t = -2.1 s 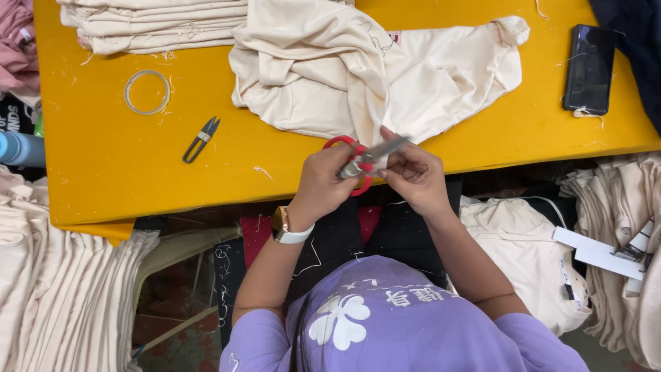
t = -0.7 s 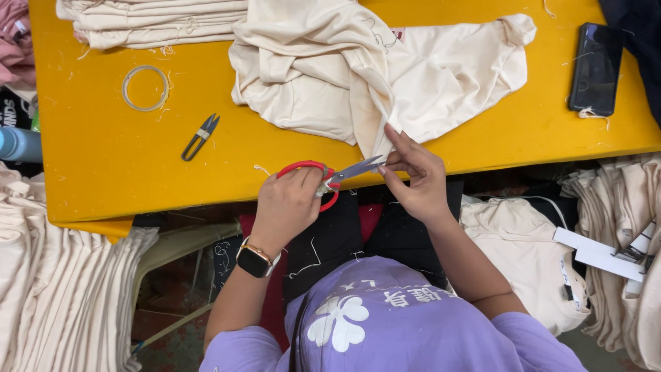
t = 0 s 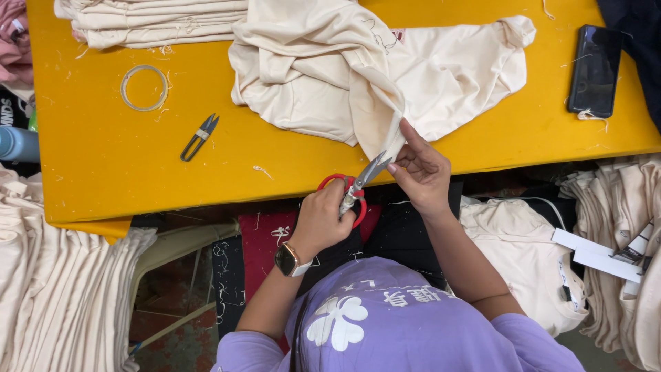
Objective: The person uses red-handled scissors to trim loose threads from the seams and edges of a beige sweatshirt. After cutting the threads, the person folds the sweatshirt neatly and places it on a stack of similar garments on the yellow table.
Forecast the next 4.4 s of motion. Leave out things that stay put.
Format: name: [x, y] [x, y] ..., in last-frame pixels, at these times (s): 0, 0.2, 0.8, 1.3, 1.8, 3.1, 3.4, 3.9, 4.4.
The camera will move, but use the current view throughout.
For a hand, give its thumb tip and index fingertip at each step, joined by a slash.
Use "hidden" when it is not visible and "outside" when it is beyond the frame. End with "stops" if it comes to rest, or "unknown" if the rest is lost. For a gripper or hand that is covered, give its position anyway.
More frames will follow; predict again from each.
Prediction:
red-handled scissors: [357, 187] [362, 184] [365, 181] stops
left hand: [345, 210]/[344, 198] [352, 209]/[352, 197] [354, 208]/[355, 195] [358, 207]/[357, 192] [361, 210]/[358, 194] [367, 209]/[365, 193] stops
right hand: [388, 166]/[406, 123] [388, 165]/[407, 123] [388, 161]/[404, 124] [388, 160]/[404, 124] [386, 163]/[400, 127] [391, 161]/[406, 126] [394, 157]/[404, 132] [398, 154]/[407, 132] [392, 161]/[405, 131]

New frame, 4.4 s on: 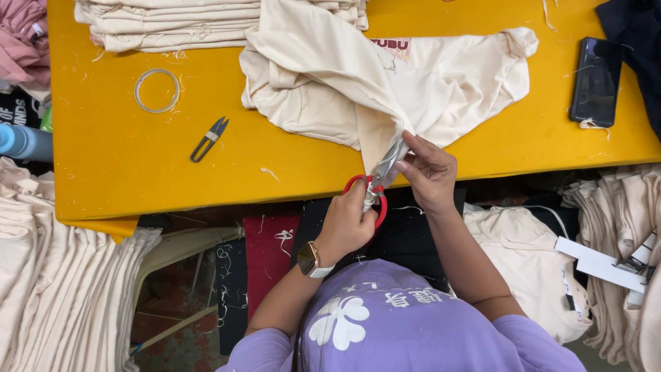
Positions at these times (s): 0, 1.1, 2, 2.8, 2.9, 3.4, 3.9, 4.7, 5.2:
right hand: [397, 165]/[410, 136] [396, 164]/[409, 133] [390, 168]/[405, 131] [389, 167]/[402, 133] [394, 161]/[405, 133] [391, 163]/[403, 132] [386, 168]/[402, 130] [388, 159]/[399, 130] [383, 163]/[396, 129]

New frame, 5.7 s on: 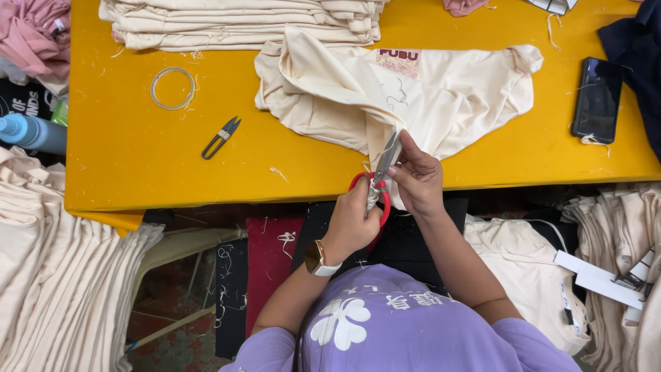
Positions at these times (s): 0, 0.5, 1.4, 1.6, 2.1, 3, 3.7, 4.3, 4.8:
red-handled scissors: [377, 179] [378, 176] [376, 175] [358, 170] [376, 171] [366, 174] [365, 180] [360, 197] [375, 181]
left hand: [374, 207]/[374, 194] [377, 208]/[377, 191] [375, 203]/[380, 187] [375, 188]/[374, 169] [400, 190]/[388, 175] [391, 181]/[379, 176] [368, 196]/[356, 186] [348, 210]/[350, 201] [398, 202]/[385, 189]
right hand: [388, 172]/[405, 135] [384, 174]/[402, 136] [386, 177]/[401, 140] [390, 173]/[407, 130] [413, 176]/[417, 144] [400, 185]/[413, 180] [408, 188]/[406, 165] [409, 187]/[415, 160] [403, 185]/[411, 159]

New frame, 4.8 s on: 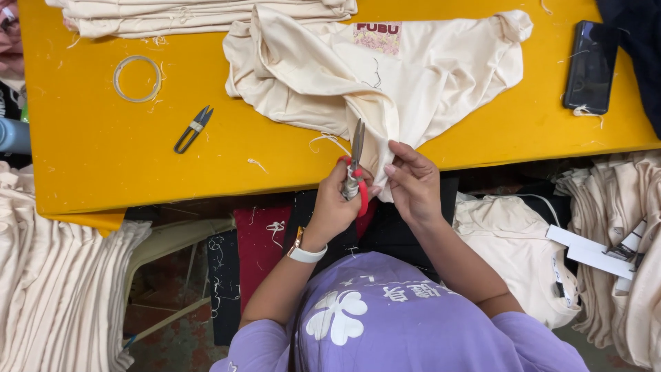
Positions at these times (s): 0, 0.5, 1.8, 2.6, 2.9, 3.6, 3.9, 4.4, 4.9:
red-handled scissors: [355, 168] [355, 156] [343, 144] [331, 179] [329, 156] [369, 168] [332, 168] [331, 184] [330, 185]
left hand: [381, 189]/[367, 176] [365, 170]/[355, 163] [364, 161]/[351, 150] [307, 201]/[316, 182] [351, 170]/[342, 158] [372, 173]/[365, 170] [333, 182]/[324, 174] [317, 197]/[320, 183] [317, 198]/[319, 183]
right hand: [387, 171]/[394, 142] [379, 175]/[389, 146] [376, 174]/[384, 143] [381, 171]/[392, 139] [385, 170]/[394, 136] [382, 170]/[395, 133] [385, 169]/[401, 131] stops

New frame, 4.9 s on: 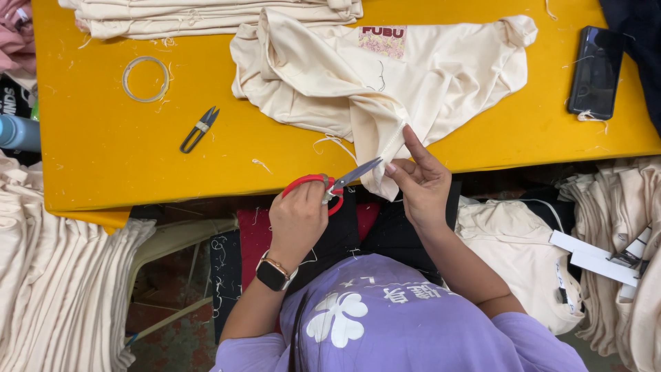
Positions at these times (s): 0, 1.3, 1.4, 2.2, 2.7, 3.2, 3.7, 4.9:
red-handled scissors: [334, 187] [329, 152] [325, 152] [317, 157] [322, 158] [324, 189] [325, 186] [324, 179]
left hand: [320, 200]/[322, 185] [357, 170]/[351, 155] [354, 169]/[348, 155] [354, 171]/[338, 153] [359, 171]/[346, 161] [309, 205]/[314, 186] [305, 208]/[312, 193] [303, 197]/[312, 181]
right hand: [386, 169]/[409, 133] [403, 146]/[402, 158] [401, 143]/[400, 158] [389, 165]/[384, 174] [393, 164]/[383, 169] [396, 160]/[384, 164] [395, 158]/[384, 163] [387, 157]/[382, 167]

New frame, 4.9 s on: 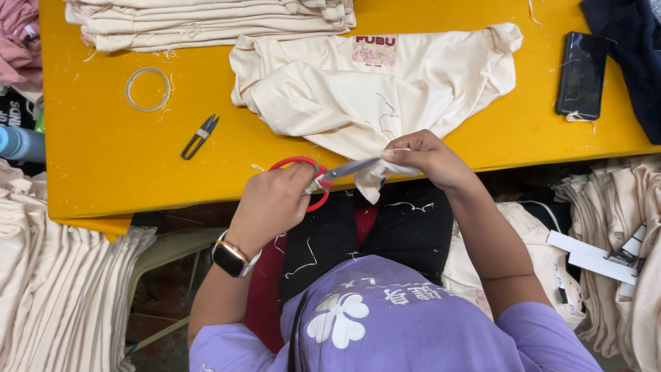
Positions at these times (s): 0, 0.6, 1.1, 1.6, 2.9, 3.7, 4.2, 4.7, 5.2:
red-handled scissors: [322, 178] [317, 168] [317, 177] [317, 207] [289, 195] [330, 183] [354, 177] [357, 178] [360, 177]
beige sweatshirt with red logo: [372, 92] [371, 90] [368, 91] [368, 91] [353, 84] [357, 89] stops
left hand: [301, 196]/[311, 180] [346, 182]/[331, 173] [342, 193]/[330, 183] [341, 223]/[329, 213] [306, 207]/[297, 202] [340, 204]/[330, 191] [346, 199]/[343, 190] [348, 200]/[347, 192] [352, 201]/[351, 191]
right hand: [383, 155]/[378, 165] [395, 147]/[404, 164] [381, 165]/[401, 170] [305, 130]/[300, 122] [400, 59]/[412, 26] [369, 141]/[387, 100] [378, 153]/[400, 110] [385, 150]/[403, 118] [389, 149]/[403, 120]

